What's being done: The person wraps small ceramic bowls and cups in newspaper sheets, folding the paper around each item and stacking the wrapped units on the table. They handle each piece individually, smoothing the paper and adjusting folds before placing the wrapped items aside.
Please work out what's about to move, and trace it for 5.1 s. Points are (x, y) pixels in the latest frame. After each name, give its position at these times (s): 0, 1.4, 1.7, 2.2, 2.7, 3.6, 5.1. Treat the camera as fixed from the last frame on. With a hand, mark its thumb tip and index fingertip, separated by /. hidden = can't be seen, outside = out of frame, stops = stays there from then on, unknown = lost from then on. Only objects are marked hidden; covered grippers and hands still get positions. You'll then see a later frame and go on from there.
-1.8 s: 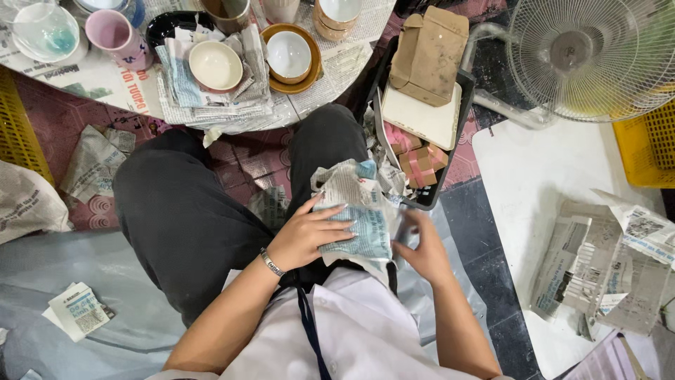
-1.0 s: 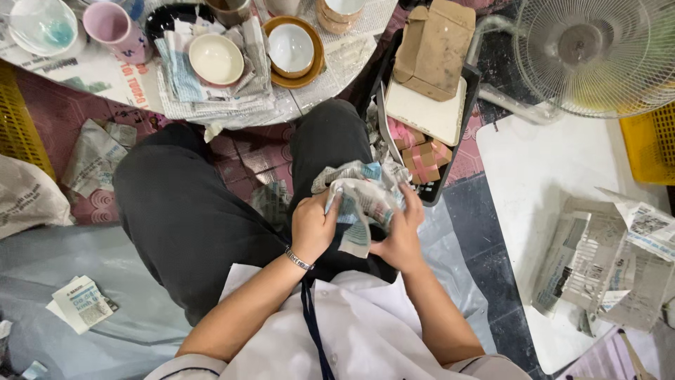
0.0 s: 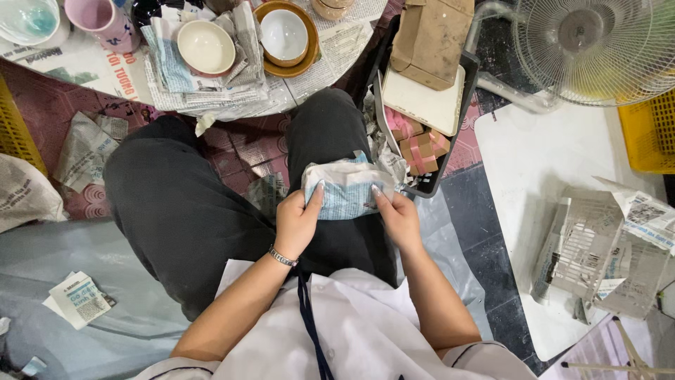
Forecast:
newspaper sheet with a light blue panel: (346, 190) (211, 110) (111, 37) (155, 14) (172, 9) (150, 14) outside
red ramekin with cream interior: (206, 47) (206, 47) (209, 49) (233, 12) (170, 67) (195, 42) outside
left hand: (322, 188)/(317, 201) (230, 148)/(234, 143) (159, 90)/(161, 81) (190, 81)/(177, 98) (194, 87)/(193, 95) (224, 86)/(193, 53) (320, 175)/(316, 146)
right hand: (375, 192)/(370, 198) (334, 142)/(339, 111) (240, 103)/(227, 79) (254, 73)/(259, 62) (224, 114)/(203, 103) (236, 108)/(224, 69) outside

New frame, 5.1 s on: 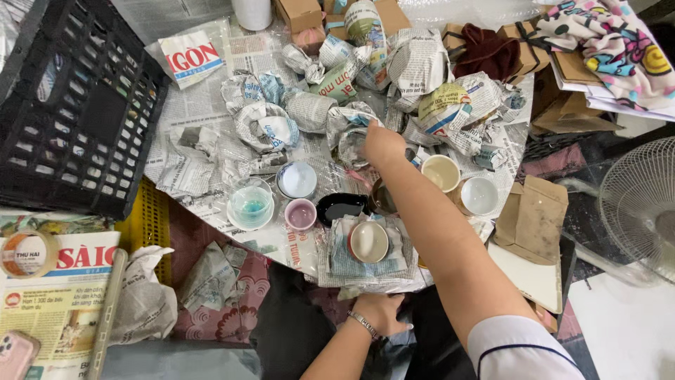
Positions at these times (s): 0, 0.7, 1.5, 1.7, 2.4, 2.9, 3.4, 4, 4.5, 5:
black-and-white newspaper sheet: (351, 132) (392, 255) (344, 290) (344, 291) (348, 294) (338, 289) (350, 292) (353, 294) (361, 293) (376, 286)
left hand: (406, 330)/(398, 294) (351, 301)/(355, 246) (336, 308)/(330, 266) (341, 309)/(332, 265) (354, 312)/(336, 267) (325, 303)/(326, 264) (352, 309)/(340, 267) (348, 309)/(339, 268) (330, 294)/(342, 268) (352, 298)/(372, 288)
right hand: (357, 153)/(375, 131) (406, 254)/(408, 222) (359, 299)/(362, 274) (359, 303)/(358, 281) (362, 306)/(361, 282) (354, 306)/(361, 283) (359, 301)/(362, 288) (361, 302)/(363, 292) (383, 306)/(387, 301) (392, 273)/(400, 263)

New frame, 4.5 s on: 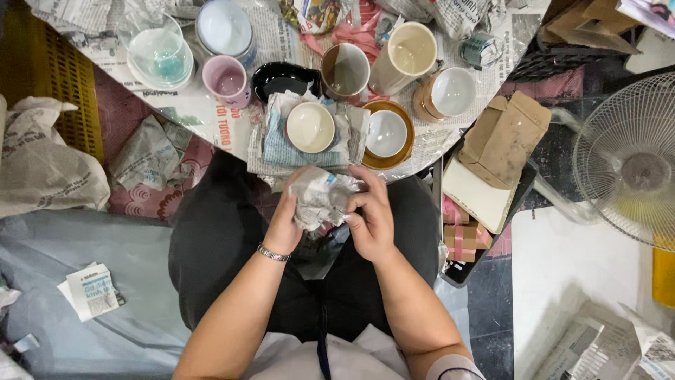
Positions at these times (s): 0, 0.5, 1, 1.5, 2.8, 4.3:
black-and-white newspaper sheet: (323, 197) (342, 193) (329, 177) (315, 175) (330, 187) (377, 280)
small brown cup with white interior: hidden (340, 234) (321, 232) (330, 218) (386, 136) (386, 136)
left hand: (288, 194)/(309, 169) (316, 203)/(340, 197) (303, 193)/(322, 194) (302, 198)/(319, 198) (299, 194)/(317, 197) (340, 292)/(336, 290)
right hand: (343, 214)/(349, 209) (361, 180)/(372, 169) (322, 233)/(322, 214) (344, 213)/(340, 193) (414, 153)/(441, 133) (418, 295)/(417, 287)

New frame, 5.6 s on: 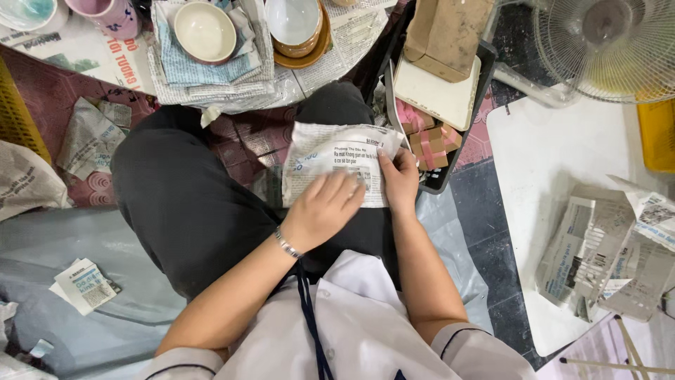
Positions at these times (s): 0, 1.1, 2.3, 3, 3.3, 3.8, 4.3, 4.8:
red ramekin with cream interior: (205, 32) (205, 32) (205, 32) (205, 32) (217, 43) (238, 61) (219, 49) (221, 38)
black-and-white newspaper sheet: (340, 165) (372, 183) (350, 183) (175, 104) (203, 70) (215, 55) (207, 68) (219, 68)
left hand: (357, 206)/(361, 180) (345, 210)/(369, 200) (326, 178)/(304, 175) (157, 102)/(159, 91) (179, 84)/(179, 86) (201, 69)/(181, 68) (184, 68)/(169, 58) (284, 167)/(273, 163)
right hand: (382, 154)/(384, 152) (403, 231)/(398, 227) (381, 184)/(389, 182) (256, 112)/(229, 81) (258, 92)/(237, 70) (250, 92)/(246, 86) (241, 85)/(225, 72) (251, 101)/(233, 69)

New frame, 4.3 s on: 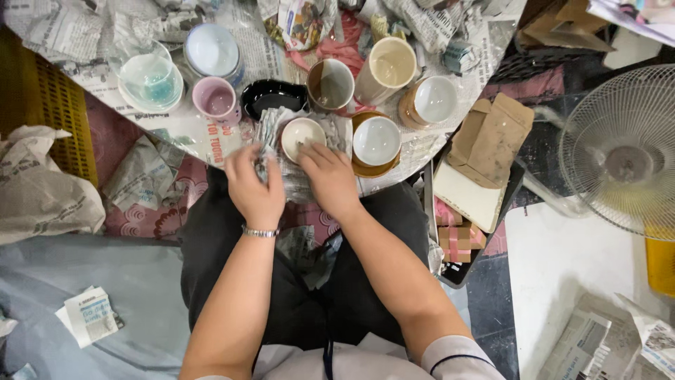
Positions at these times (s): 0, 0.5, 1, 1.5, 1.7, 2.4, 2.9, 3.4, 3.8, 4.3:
cream ceramic cup: (391, 63) (391, 63) (398, 78) (394, 76) (401, 66) (280, 51) (270, 68) (269, 60) stops
newspaper sheet with colourful photos: (299, 20) (299, 20) (299, 20) (299, 20) (299, 20) (299, 20) (299, 20) (313, 15) (329, 11) (368, 171)
left hand: (272, 158)/(262, 149) (324, 238)/(312, 230) (336, 232)/(327, 224) (339, 226)/(324, 222) (340, 227)/(324, 219) (348, 231)/(333, 222) (353, 236)/(333, 224) (352, 235)/(335, 221) (349, 235)/(333, 224) (337, 241)/(349, 228)
right hand: (311, 170)/(301, 157) (321, 192)/(316, 168) (382, 111)/(396, 53) (381, 101)/(395, 49) (385, 90)/(405, 36) (287, 86)/(278, 32) (287, 107)/(268, 54) (332, 25)/outside (375, 7)/(376, 4) (391, 175)/(390, 171)

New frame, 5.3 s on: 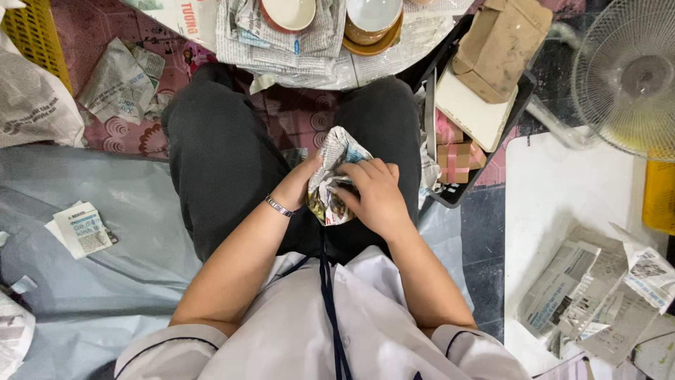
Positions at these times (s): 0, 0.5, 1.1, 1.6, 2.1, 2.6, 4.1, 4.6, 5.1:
newspaper sheet with colourful photos: (335, 177) (337, 174) (327, 176) (330, 174) (331, 176) (334, 175) (318, 178) (330, 170) (322, 177)
olive green ceramic dish: hidden hidden hidden (340, 191) hidden hidden outside outside hidden
left hand: (319, 155)/(340, 147) (294, 136)/(322, 129) (280, 132)/(308, 126) (277, 130)/(306, 123) (283, 130)/(313, 129) (290, 137)/(311, 128) (324, 145)/(335, 140) (327, 146)/(336, 142) (323, 143)/(330, 135)
right hand: (335, 192)/(341, 170) (402, 239)/(401, 237) (364, 232)/(364, 194) (391, 188)/(400, 176) (381, 207)/(380, 195) (364, 221)/(370, 210) outside outside (352, 113)/(338, 65)

